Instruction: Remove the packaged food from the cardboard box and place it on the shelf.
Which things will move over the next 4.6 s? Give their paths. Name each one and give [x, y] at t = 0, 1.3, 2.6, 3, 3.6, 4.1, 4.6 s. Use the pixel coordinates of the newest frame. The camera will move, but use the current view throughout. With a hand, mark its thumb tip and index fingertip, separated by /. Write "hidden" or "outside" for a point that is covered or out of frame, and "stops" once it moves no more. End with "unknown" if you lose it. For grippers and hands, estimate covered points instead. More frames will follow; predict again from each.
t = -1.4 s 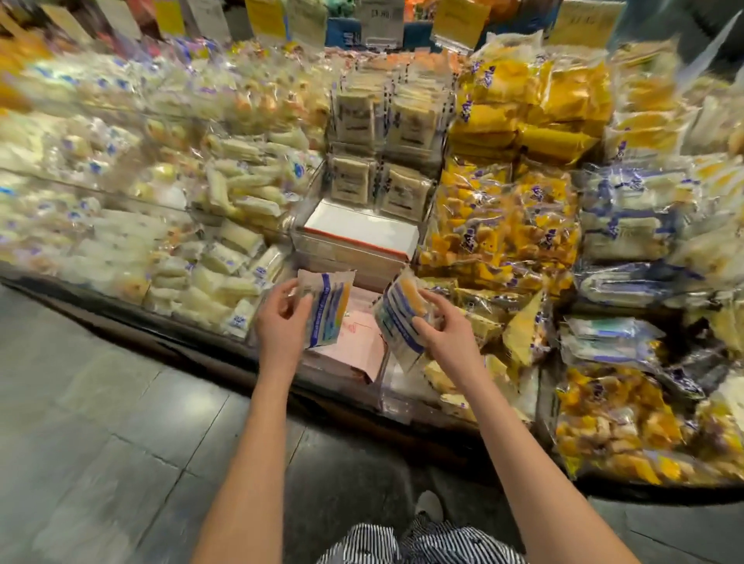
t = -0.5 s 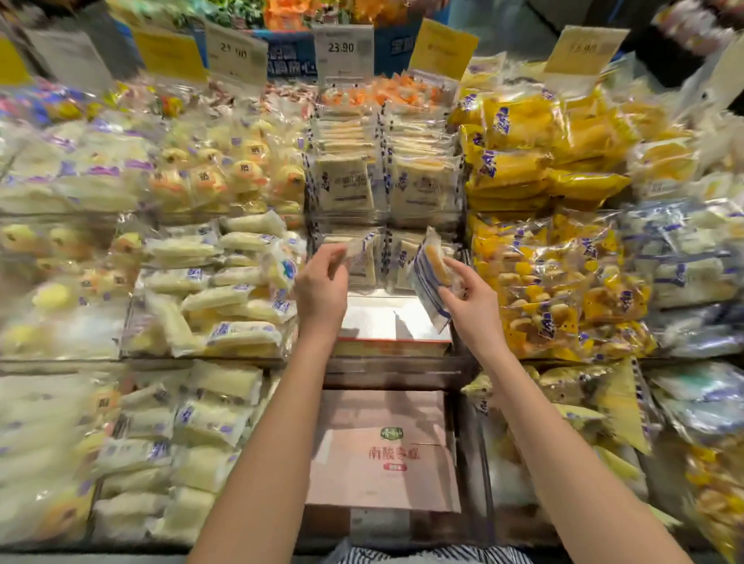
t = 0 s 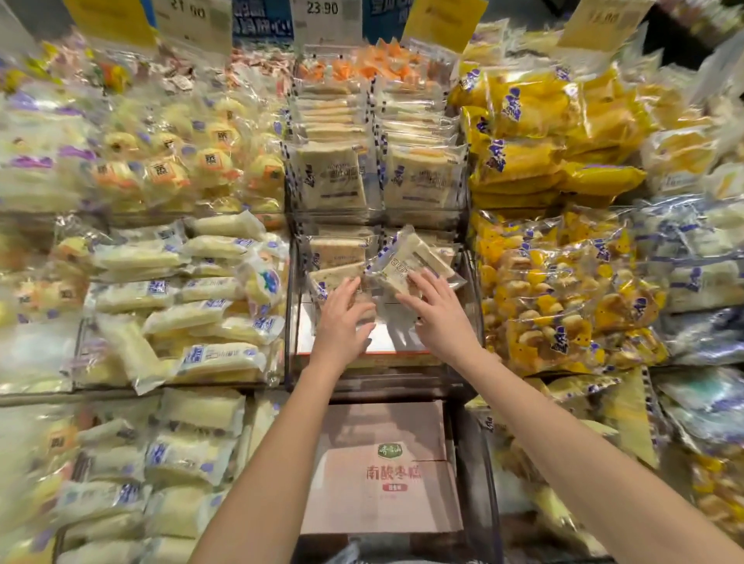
clear-wrapped toast packet: [337, 285] [349, 271] [338, 276] [335, 278] [331, 276] [326, 282] [326, 282]
clear-wrapped toast packet: [413, 265] [394, 304] [417, 277] [413, 278] [411, 274] [411, 285] [411, 285]
left hand: [370, 324]/[372, 309] [334, 278]/[342, 256] [344, 301]/[350, 250] [352, 303]/[349, 253] [355, 301]/[351, 246] [404, 327]/[409, 275] [660, 473]/[735, 423]
right hand: [422, 322]/[402, 297] [407, 289]/[406, 267] [438, 294]/[399, 256] [406, 304]/[391, 257] [399, 304]/[382, 257] [450, 325]/[442, 279] outside

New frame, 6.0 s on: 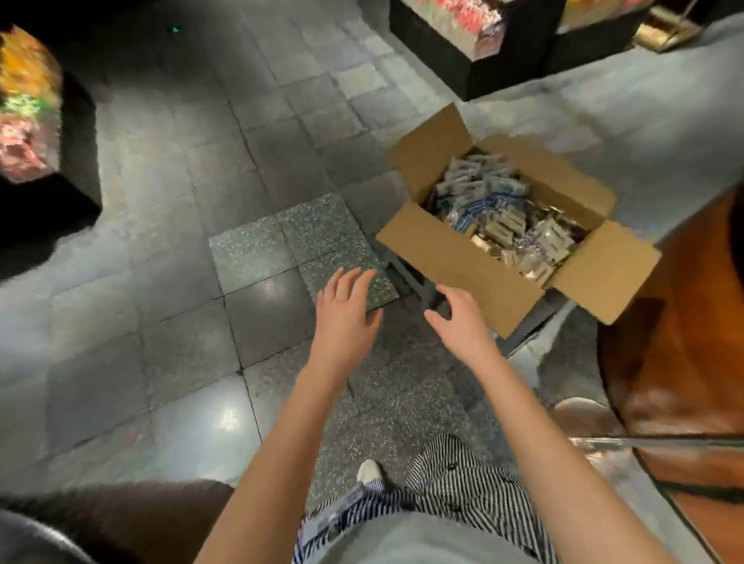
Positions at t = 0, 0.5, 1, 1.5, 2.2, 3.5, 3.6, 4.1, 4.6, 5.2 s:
clear-wrapped toast packet: hidden [462, 225] [462, 225] [462, 225] [463, 223] [452, 196] [452, 191] [433, 185] [328, 247] outside
clear-wrapped toast packet: hidden [513, 218] [513, 218] [513, 218] [505, 216] [503, 205] [502, 203] [495, 150] [391, 191] [288, 535]
left hand: [377, 306]/[368, 267] [458, 207]/[454, 183] [493, 175]/[485, 163] [470, 196]/[470, 192] [463, 210]/[459, 208] [450, 193]/[446, 189] [449, 189]/[447, 186] [432, 195]/[419, 180] [314, 260]/[309, 248] outside
right hand: [425, 307]/[436, 282] [523, 220]/[534, 214] [539, 204]/[546, 204] [521, 198]/[531, 203] [500, 214]/[522, 212] [505, 206]/[516, 206] [507, 204]/[516, 201] [504, 155]/[510, 144] [404, 192]/[398, 174] [305, 522]/[276, 499]

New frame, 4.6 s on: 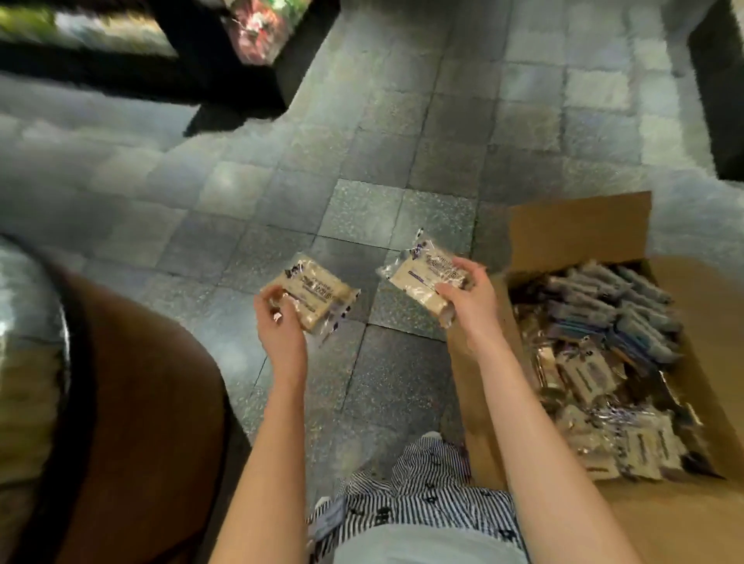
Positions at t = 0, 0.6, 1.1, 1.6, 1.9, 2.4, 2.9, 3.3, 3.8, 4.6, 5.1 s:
clear-wrapped toast packet: [314, 295] outside outside outside outside outside outside outside outside outside outside
clear-wrapped toast packet: [425, 277] [57, 538] outside outside outside outside outside outside outside outside outside
left hand: [284, 303]/[286, 289] outside outside unknown
right hand: [435, 289]/[447, 262] [69, 542]/[67, 501] outside outside outside outside outside outside outside outside outside

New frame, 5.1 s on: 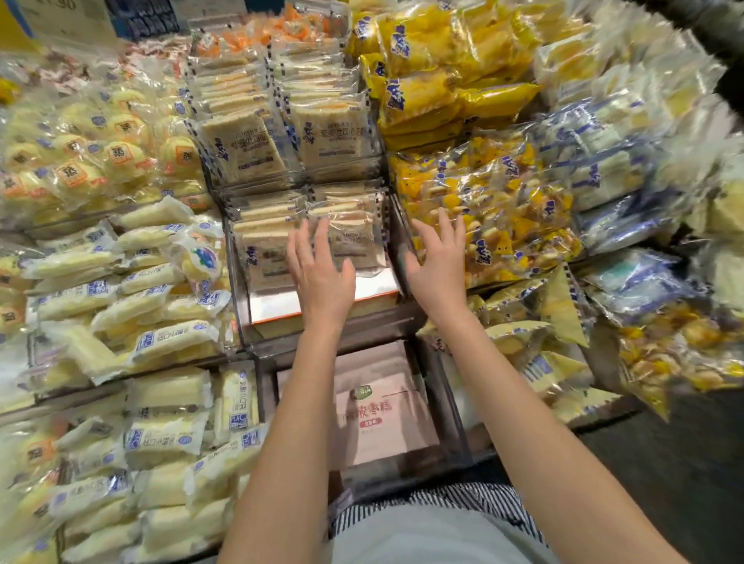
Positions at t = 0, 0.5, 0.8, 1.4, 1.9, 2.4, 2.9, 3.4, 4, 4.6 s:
left hand: [343, 258]/[323, 218] [637, 323]/[630, 280] outside outside outside outside outside outside outside outside
right hand: [411, 250]/[415, 219] [738, 364]/outside outside outside outside outside outside outside outside outside

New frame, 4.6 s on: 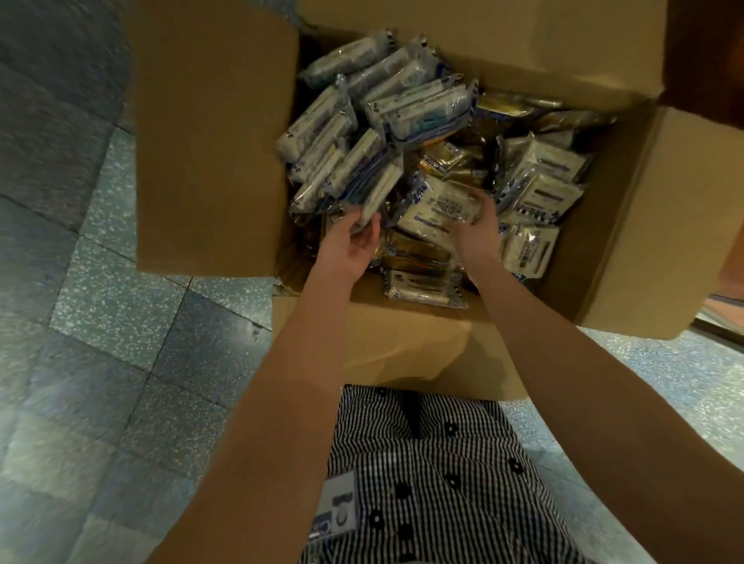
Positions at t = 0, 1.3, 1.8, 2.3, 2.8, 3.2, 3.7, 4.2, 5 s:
clear-wrapped toast packet: [379, 192] outside outside outside outside outside outside outside outside
clear-wrapped toast packet: [439, 212] [367, 541] outside outside outside outside outside outside outside
left hand: [367, 211]/[368, 209] outside outside outside outside outside outside outside outside
right hand: [446, 223]/[470, 194] [381, 537]/[355, 481] outside outside outside outside outside outside outside

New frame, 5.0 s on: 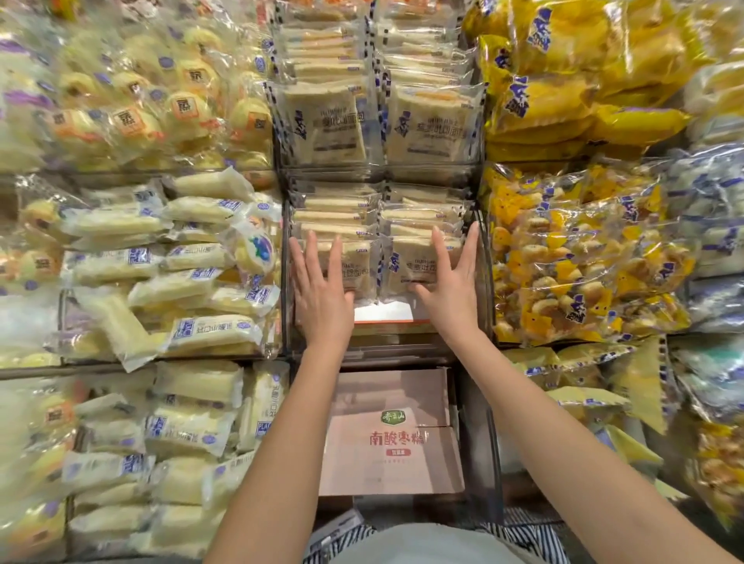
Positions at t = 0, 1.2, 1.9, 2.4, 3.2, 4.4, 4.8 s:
clear-wrapped toast packet: [345, 267] [385, 320] hidden hidden hidden hidden hidden
clear-wrapped toast packet: [421, 265] [463, 291] hidden hidden hidden hidden hidden
left hand: [345, 295]/[331, 235] [505, 357]/[495, 305] outside outside outside outside outside
right hand: [414, 285]/[437, 227] [582, 361]/[624, 319] outside outside outside outside outside

